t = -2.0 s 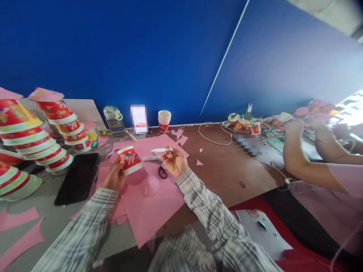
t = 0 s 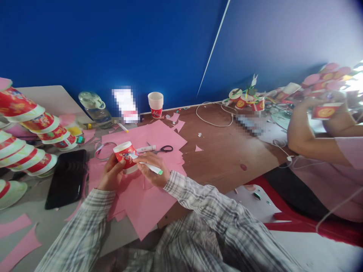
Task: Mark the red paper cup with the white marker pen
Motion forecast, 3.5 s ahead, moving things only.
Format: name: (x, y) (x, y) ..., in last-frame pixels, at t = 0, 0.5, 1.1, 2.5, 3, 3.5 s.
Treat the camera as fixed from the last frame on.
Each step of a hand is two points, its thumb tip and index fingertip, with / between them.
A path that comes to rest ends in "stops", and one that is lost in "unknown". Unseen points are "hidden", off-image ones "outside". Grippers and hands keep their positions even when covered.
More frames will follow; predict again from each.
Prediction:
white marker pen with green end: (149, 165) (151, 164) (151, 166) (153, 165) (155, 164) (152, 173)
right hand: (141, 164)/(134, 161) (142, 163)/(136, 161) (142, 165)/(136, 163) (145, 164)/(139, 162) (146, 162)/(139, 160) (142, 171)/(136, 169)

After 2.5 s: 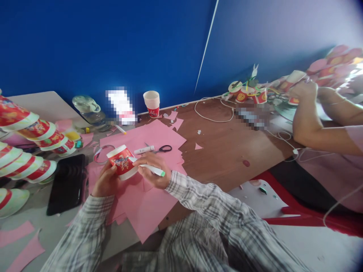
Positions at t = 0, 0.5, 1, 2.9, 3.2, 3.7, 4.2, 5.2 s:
red patterned paper cup: (123, 162) (123, 162) hidden (118, 162) (122, 167) (115, 162) (112, 169) (114, 167)
white marker pen with green end: (150, 168) (151, 166) (148, 176) (149, 177) (152, 166) (148, 177) (152, 167) (147, 169)
right hand: (140, 167)/(134, 166) (141, 165)/(135, 163) (138, 174)/(131, 172) (138, 177)/(131, 176) (142, 164)/(136, 163) (138, 176)/(130, 177) (143, 165)/(137, 164) (138, 171)/(131, 166)

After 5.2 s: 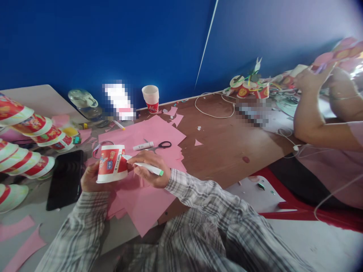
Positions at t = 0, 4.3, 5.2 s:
left hand: (96, 162)/(114, 152) (103, 159)/(111, 152) (99, 159)/(111, 152)
right hand: (136, 167)/(129, 162) (134, 173)/(127, 169) (136, 169)/(129, 166)

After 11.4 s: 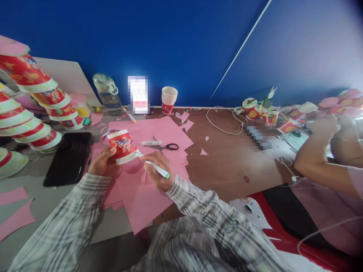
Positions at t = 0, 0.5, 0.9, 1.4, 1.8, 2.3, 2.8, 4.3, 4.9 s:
red patterned paper cup: (123, 147) (122, 146) (121, 147) (120, 147) (114, 146) (117, 147) (118, 148) (123, 147) (124, 149)
white marker pen with green end: (154, 166) (156, 166) (156, 168) (157, 166) (159, 164) (156, 166) (158, 165) (153, 157) (156, 160)
right hand: (147, 164)/(141, 159) (148, 164)/(142, 160) (148, 166)/(141, 162) (150, 163)/(144, 160) (153, 161)/(146, 158) (148, 165)/(141, 161) (152, 163)/(143, 160) (149, 161)/(145, 150) (149, 162)/(149, 149)

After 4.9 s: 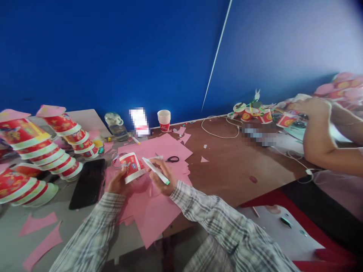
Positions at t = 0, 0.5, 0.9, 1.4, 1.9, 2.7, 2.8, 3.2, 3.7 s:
white marker pen with green end: (157, 172) (155, 175) (153, 175) (153, 175) (152, 179) (153, 178) (151, 179) (151, 177) (149, 180)
right hand: (152, 174)/(150, 163) (150, 178)/(145, 169) (149, 178)/(146, 167) (150, 177)/(146, 168) (149, 181)/(144, 170) (150, 180)/(145, 170) (148, 182)/(144, 172) (150, 180)/(145, 171) (146, 184)/(142, 173)

